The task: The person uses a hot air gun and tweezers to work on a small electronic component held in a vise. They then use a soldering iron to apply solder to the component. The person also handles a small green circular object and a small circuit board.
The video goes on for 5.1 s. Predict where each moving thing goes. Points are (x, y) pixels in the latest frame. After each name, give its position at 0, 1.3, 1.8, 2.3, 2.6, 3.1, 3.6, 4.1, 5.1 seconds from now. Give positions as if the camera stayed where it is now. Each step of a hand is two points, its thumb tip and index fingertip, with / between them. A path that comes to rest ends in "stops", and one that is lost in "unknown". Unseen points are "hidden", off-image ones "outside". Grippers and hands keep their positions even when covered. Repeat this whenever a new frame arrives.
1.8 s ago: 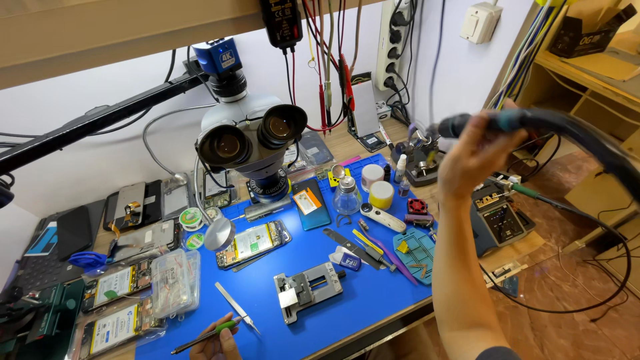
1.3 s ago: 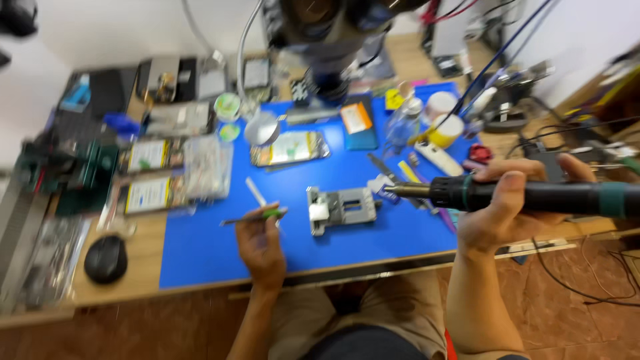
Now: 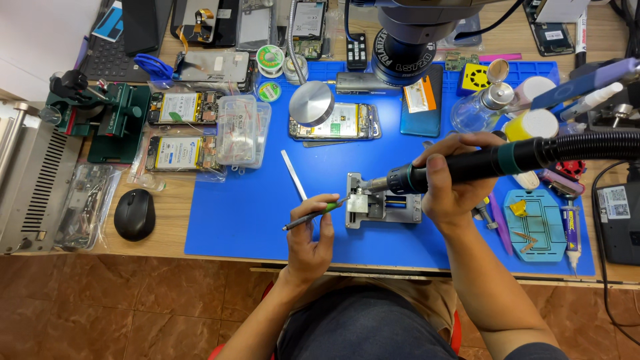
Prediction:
black hot air gun: (462, 167) (460, 160) (454, 152) (452, 163) (450, 163) (457, 162) stops
metal pick tool with green grip: (315, 213) (305, 209) (306, 207) (306, 205) (305, 206) (311, 203) stops
left hand: (325, 214)/(326, 206) (322, 206)/(316, 203) (325, 207)/(318, 201) (317, 206)/(317, 200) (317, 205)/(318, 197) (321, 204)/(325, 196) stops
right hand: (433, 156)/(463, 138) (436, 148)/(465, 126) (429, 141)/(456, 119) (423, 150)/(451, 131) (420, 151)/(447, 132) (430, 150)/(459, 130) stops

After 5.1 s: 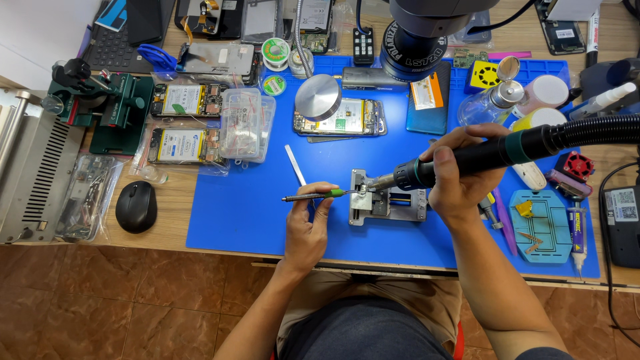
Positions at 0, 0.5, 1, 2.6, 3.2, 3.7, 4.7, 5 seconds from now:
black hot air gun: (466, 160) (464, 161) (463, 162) (466, 174) (460, 166) (459, 165) (455, 163) (451, 164)
metal pick tool with green grip: (318, 195) (319, 195) (313, 194) hidden (286, 176) (304, 176) (307, 186) (305, 187)
left hand: (327, 197)/(332, 191) (328, 197)/(332, 191) (324, 195)/(329, 188) outside (286, 174)/(298, 171) (306, 173)/(316, 165) (317, 188)/(312, 181) (312, 187)/(309, 182)
right hand: (440, 147)/(469, 128) (440, 148)/(469, 127) (437, 149)/(466, 129) (440, 158)/(472, 143) (434, 153)/(466, 137) (430, 150)/(461, 132) (429, 151)/(458, 132) (425, 151)/(454, 131)

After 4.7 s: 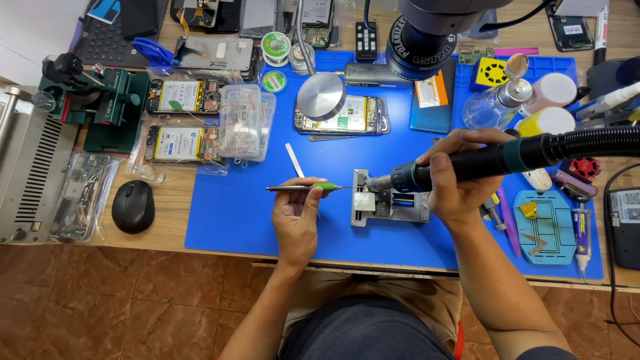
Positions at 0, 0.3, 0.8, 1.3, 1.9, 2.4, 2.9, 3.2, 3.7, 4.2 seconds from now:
black hot air gun: (464, 166) (460, 166) (462, 167) (463, 168) (463, 169) (465, 154) (467, 152) (468, 159) (466, 163) (465, 165)
metal pick tool with green grip: (308, 187) (306, 187) (307, 187) (310, 187) (306, 189) (315, 163) stops
left hand: (319, 189)/(314, 181) (313, 188)/(310, 182) (311, 190)/(311, 178) (315, 192)/(315, 181) (316, 190)/(313, 184) (320, 171)/(317, 149) (321, 170)/(322, 155) (323, 171)/(324, 156) stops
right hand: (437, 153)/(467, 133) (432, 153)/(463, 132) (434, 155)/(465, 134) (434, 156)/(465, 136) (432, 157)/(463, 138) (435, 144)/(465, 122) (439, 142)/(467, 120) (438, 149)/(467, 126) (436, 152)/(465, 130) (435, 154)/(463, 133)

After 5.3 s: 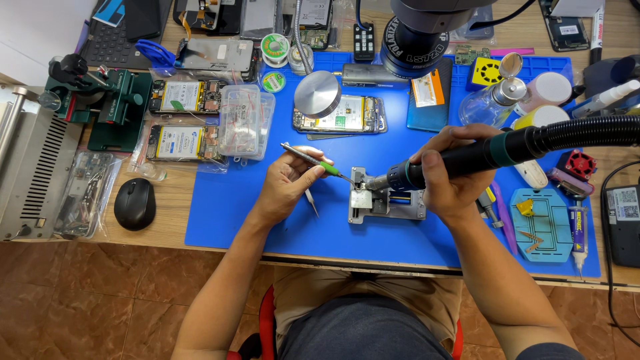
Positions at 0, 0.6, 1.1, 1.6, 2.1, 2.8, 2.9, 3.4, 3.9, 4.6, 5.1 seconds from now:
metal pick tool with green grip: (316, 161) (316, 162) (316, 162) (316, 162) (316, 162) (324, 187) (327, 184) stops
left hand: (323, 169)/(324, 156) (322, 169)/(323, 155) (323, 169)/(324, 156) (322, 169)/(324, 156) (324, 170)/(324, 157) (334, 190)/(328, 163) stops

